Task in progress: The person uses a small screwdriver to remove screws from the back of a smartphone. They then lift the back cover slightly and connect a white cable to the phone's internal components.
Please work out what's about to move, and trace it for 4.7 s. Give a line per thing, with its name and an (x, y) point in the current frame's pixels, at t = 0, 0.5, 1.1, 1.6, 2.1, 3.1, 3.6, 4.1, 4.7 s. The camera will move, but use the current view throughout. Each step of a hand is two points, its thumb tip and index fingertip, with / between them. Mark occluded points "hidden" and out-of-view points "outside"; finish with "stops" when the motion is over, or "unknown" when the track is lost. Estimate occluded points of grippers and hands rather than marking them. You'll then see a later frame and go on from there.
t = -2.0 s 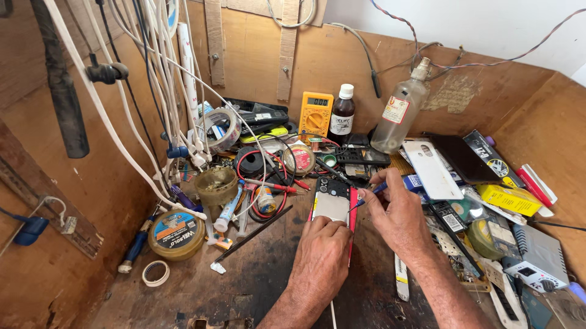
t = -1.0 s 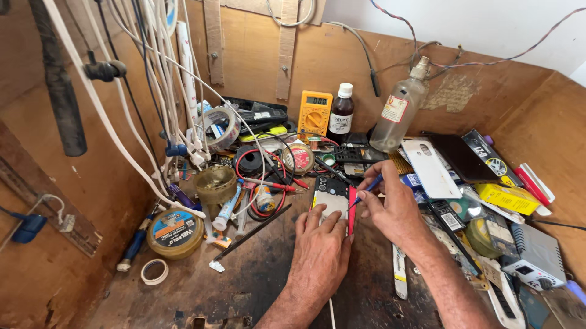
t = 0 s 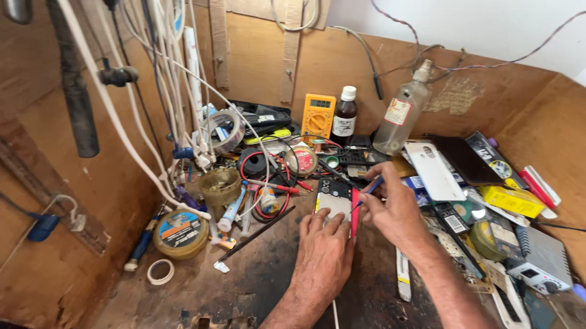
right hand: (361, 197)/(369, 180) (358, 192)/(372, 178) (357, 191)/(374, 178) (361, 196)/(372, 183) (354, 193)/(369, 178) (358, 192)/(373, 179) (358, 195)/(370, 184) (354, 192)/(369, 179) (349, 190)/(371, 182)

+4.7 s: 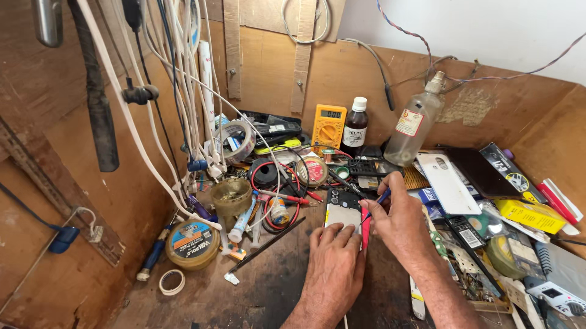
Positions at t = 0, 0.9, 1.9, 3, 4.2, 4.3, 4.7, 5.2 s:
small blue screwdriver: (381, 199) (385, 199) (411, 214) (412, 234) (389, 222) (395, 222) (389, 224) (399, 223)
left hand: (360, 254)/(357, 236) (360, 254)/(357, 236) (310, 242)/(305, 199) (305, 236)/(305, 207) (316, 233)/(319, 212) stops
right hand: (362, 201)/(384, 194) (370, 204)/(383, 196) (395, 211)/(416, 195) (400, 225)/(427, 213) (387, 229)/(385, 216) (392, 228)/(390, 219) (389, 231)/(378, 217) (395, 228)/(393, 216)

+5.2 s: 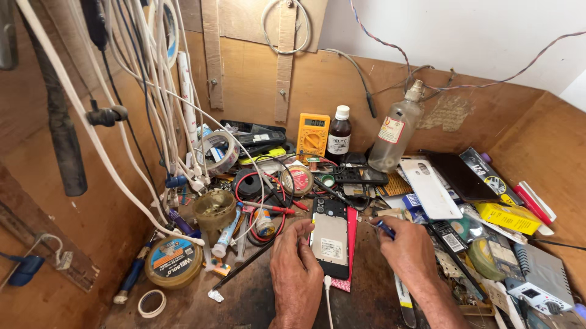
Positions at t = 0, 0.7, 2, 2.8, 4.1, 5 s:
small blue screwdriver: (385, 229) (380, 228) (437, 238) (407, 242) (395, 227) (380, 215)
right hand: (381, 235)/(379, 223) (369, 232)/(375, 223) (415, 249)/(428, 254) (402, 248)/(399, 236) (382, 233)/(389, 230) (367, 215)/(372, 218)

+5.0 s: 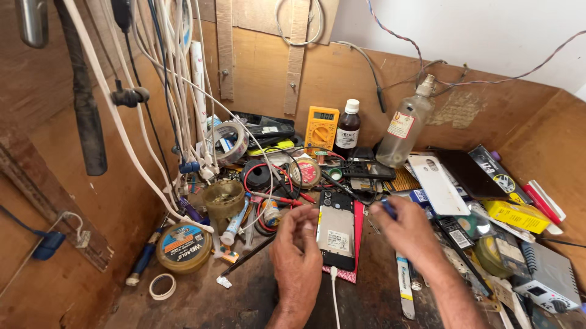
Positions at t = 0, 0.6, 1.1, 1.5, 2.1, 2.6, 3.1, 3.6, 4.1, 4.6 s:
small blue screwdriver: (388, 209) (344, 217) (350, 212) (356, 214) (376, 193) (369, 221) (354, 230) stops
left hand: (308, 226)/(310, 212) (318, 222)/(319, 211) (319, 222)/(318, 210) (325, 223)/(323, 212) (317, 220)/(311, 214) (311, 217)/(301, 212) stops
right hand: (375, 209)/(379, 212) (329, 219)/(337, 218) (335, 221)/(340, 214) (337, 224)/(343, 209) (367, 196)/(353, 202) (366, 220)/(382, 210) (352, 232)/(363, 219) (351, 231)/(362, 219) stops

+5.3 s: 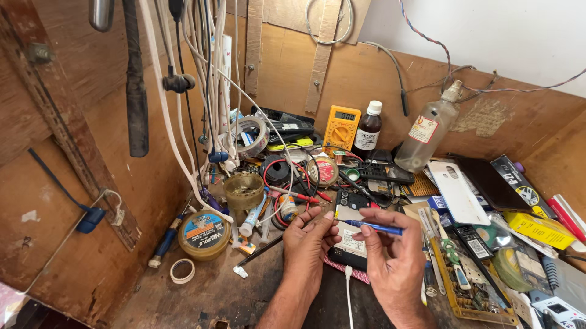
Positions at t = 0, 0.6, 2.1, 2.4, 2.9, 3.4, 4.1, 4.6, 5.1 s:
small blue screwdriver: (374, 227) (381, 218) (356, 216) (349, 210) stops
left hand: (328, 215)/(320, 209) (316, 210)/(320, 214) (332, 243)/(316, 215) stops
right hand: (364, 230)/(380, 216) (378, 217)/(396, 203) (352, 213)/(360, 195) (340, 209)/(352, 195) (344, 208)/(350, 194) (341, 207)/(350, 194) (337, 211)/(352, 202) (336, 207)/(350, 199) (346, 214)/(354, 199)

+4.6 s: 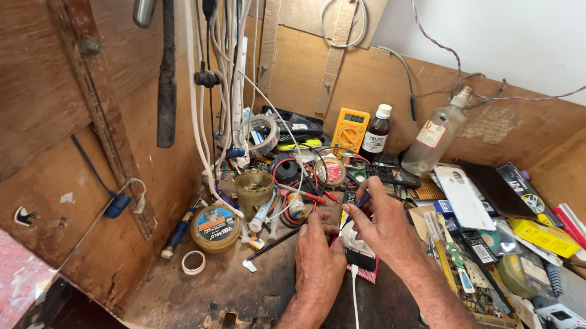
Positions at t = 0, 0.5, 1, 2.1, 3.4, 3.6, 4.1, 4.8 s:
small blue screwdriver: (358, 206) (356, 208) (347, 218) (352, 218) (363, 212) stops
right hand: (346, 206)/(360, 199) (356, 214)/(364, 199) (345, 209)/(357, 201) (356, 212)/(368, 205) (358, 216)/(373, 189) (358, 211)/(373, 187) (354, 212)/(372, 188) (352, 220)/(373, 193)

